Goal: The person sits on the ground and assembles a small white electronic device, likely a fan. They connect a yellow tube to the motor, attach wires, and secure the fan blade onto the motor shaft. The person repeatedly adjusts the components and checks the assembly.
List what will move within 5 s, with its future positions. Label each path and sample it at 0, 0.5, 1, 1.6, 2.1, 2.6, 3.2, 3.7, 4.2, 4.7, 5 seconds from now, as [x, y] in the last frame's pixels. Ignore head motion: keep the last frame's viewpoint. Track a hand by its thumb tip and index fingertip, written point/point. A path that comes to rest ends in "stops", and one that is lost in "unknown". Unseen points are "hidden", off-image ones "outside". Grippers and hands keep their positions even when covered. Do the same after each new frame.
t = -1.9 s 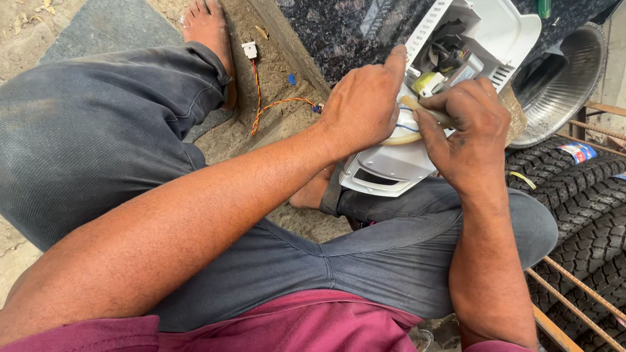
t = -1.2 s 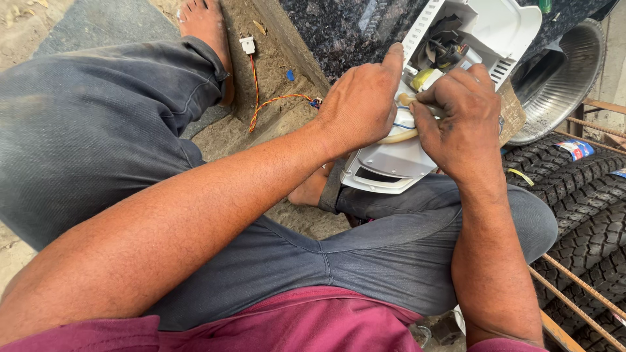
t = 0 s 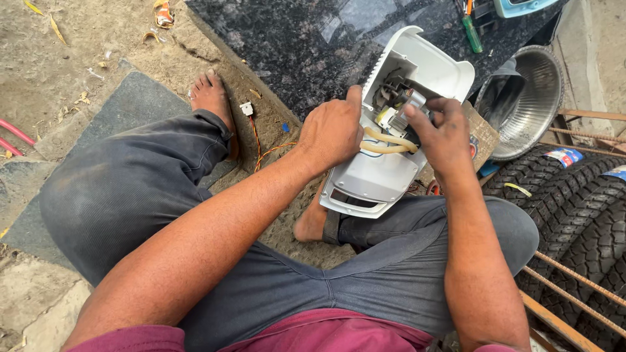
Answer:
white plastic device housing: [393, 132] [398, 134] [409, 146] [406, 157] [408, 149] [402, 154] [411, 161] [416, 144] [406, 155] [412, 144] [416, 146]
motor with fan blade and yellow tubes: [403, 108] [410, 111] [427, 111] [425, 117] [418, 123] [420, 120] [434, 122] [462, 121] [423, 123] [421, 103] [425, 104]
left hand: [352, 123]/[350, 104] [354, 124]/[354, 101] [386, 141]/[388, 129] [379, 145]/[389, 134] [378, 152]/[390, 140] [377, 149]/[388, 134] [402, 147]/[399, 132] [402, 117]/[399, 107] [375, 107]/[402, 84] [370, 122]/[404, 64] [377, 123]/[409, 66]
right hand: [405, 109]/[426, 104] [397, 120]/[414, 107] [426, 113]/[426, 98] [425, 121]/[425, 105] [419, 125]/[421, 104] [419, 122]/[416, 104] [432, 123]/[429, 102] [466, 122]/[452, 100] [412, 132]/[416, 103] [409, 111]/[413, 89] [413, 112]/[414, 90]

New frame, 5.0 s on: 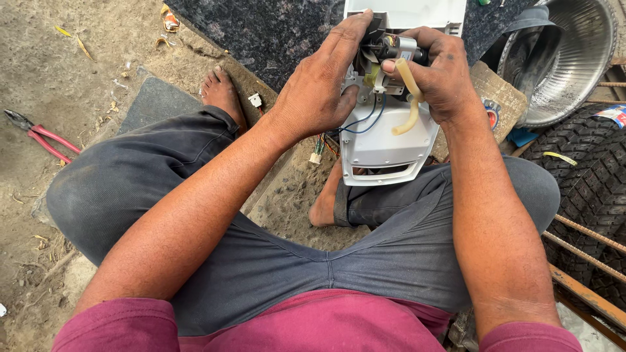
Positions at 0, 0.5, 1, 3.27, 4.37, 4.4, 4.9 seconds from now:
white plastic device housing: [393, 108] [390, 107] [377, 86] stops
motor with fan blade and yellow tubes: [393, 57] [408, 58] [409, 50] outside [392, 52] [393, 53] [400, 38]
left hand: [351, 88]/[364, 13] [358, 66]/[362, 2] [394, 91]/[379, 35] outside [369, 37]/[362, 35] [371, 36]/[363, 34] [398, 7]/[377, 38]
right hand: [388, 69]/[393, 45] [410, 60]/[409, 35] [419, 45]/[415, 17] [484, 12]/outside [393, 101]/[439, 1] [389, 101]/[427, 6] [381, 65]/[407, 15]

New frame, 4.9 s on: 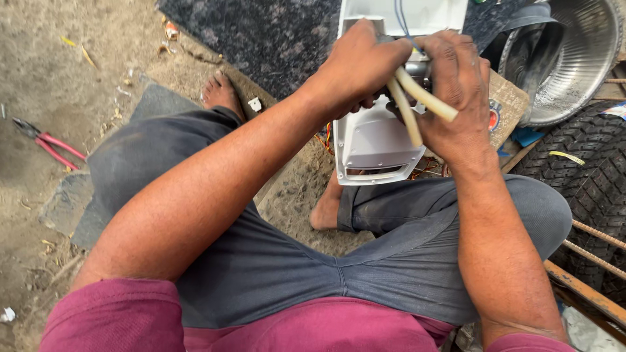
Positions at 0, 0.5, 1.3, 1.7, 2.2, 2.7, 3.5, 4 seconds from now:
white plastic device housing: [383, 108] [383, 108] [375, 108] [378, 109] [374, 110] [372, 113] stops
motor with fan blade and yellow tubes: [411, 68] [396, 71] [379, 68] [379, 66] [375, 67] [369, 69] [365, 76] [364, 74]
left hand: [409, 41]/[387, 67] [344, 44]/[344, 39] [343, 65]/[345, 38] [345, 71]/[345, 40] [350, 68]/[350, 44] [330, 74]/[338, 62] [332, 68]/[339, 73] [335, 69]/[338, 76]
right hand: [391, 93]/[418, 47] [390, 107]/[413, 56] [368, 106]/[390, 53] [362, 105]/[390, 55] [350, 107]/[378, 54] [357, 110]/[381, 54] [352, 117]/[377, 62] [349, 110]/[370, 60]

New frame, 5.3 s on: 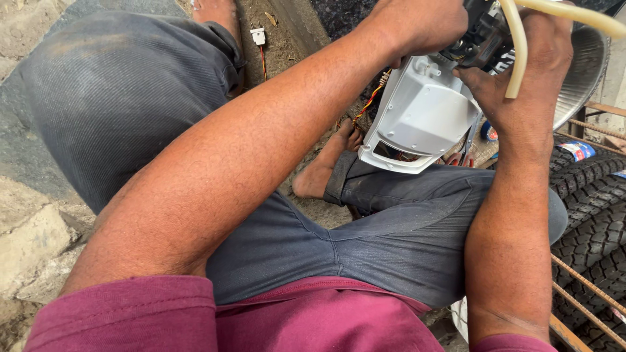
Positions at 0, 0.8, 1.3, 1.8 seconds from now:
white plastic device housing: [440, 83] [446, 68] [447, 75] [453, 43]
motor with fan blade and yellow tubes: [479, 41] [464, 35] [449, 55] [442, 43]
left hand: [445, 23]/[442, 26] [462, 12]/outside [432, 50]/outside [424, 22]/outside
right hand: [460, 82]/[505, 25] [505, 36]/[526, 10] [454, 75]/[517, 29] [458, 55]/[548, 2]

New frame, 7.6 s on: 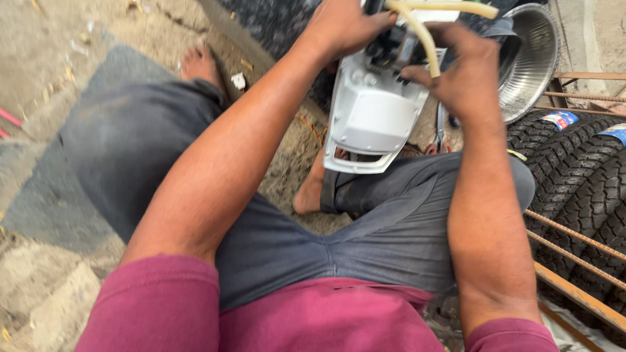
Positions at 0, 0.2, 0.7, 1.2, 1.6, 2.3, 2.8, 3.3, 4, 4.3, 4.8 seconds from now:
white plastic device housing: [383, 88] [385, 81] [388, 73] [388, 80] [384, 82] [383, 83] [381, 83] [383, 85] [386, 90] stops
motor with fan blade and yellow tubes: [393, 47] [394, 43] [395, 38] [398, 42] [395, 37] [399, 46] [396, 45] [394, 48] [388, 36] [388, 30] [390, 35]
left hand: [401, 14]/outside [394, 14]/outside [384, 20]/outside [400, 42]/outside [389, 44]/outside [392, 35]/outside [391, 35]/outside [389, 39]/outside [358, 37]/[354, 34] [356, 37]/[356, 27] [347, 50]/[345, 57]
right hand: [405, 75]/[428, 32] [399, 71]/[418, 33] [400, 67]/[418, 24] [409, 65]/[436, 19] [398, 64]/[419, 25] [412, 78]/[441, 47] [416, 71]/[433, 38] [418, 60]/[421, 57] [392, 67]/[396, 60] [392, 65]/[397, 56] [399, 58]/[402, 49]

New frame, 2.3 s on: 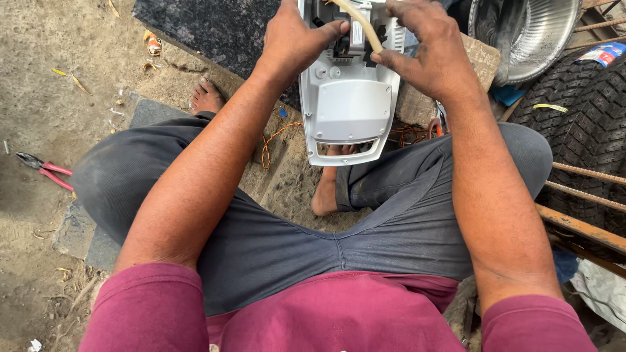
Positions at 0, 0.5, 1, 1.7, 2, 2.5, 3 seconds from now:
motor with fan blade and yellow tubes: [354, 34] [353, 34] [355, 37] [342, 28] [340, 23] [345, 26] [340, 32]
left hand: [345, 26]/outside [346, 26]/outside [346, 31]/outside [313, 38]/[313, 37] [312, 39]/[313, 29] [310, 53]/[312, 59] [327, 64]/[317, 60]
right hand: [375, 61]/[393, 23] [380, 53]/[384, 16] [367, 43]/[372, 39] [351, 57]/[353, 49] [349, 55]/[352, 45] [350, 47]/[351, 37] [345, 50]/[346, 43]

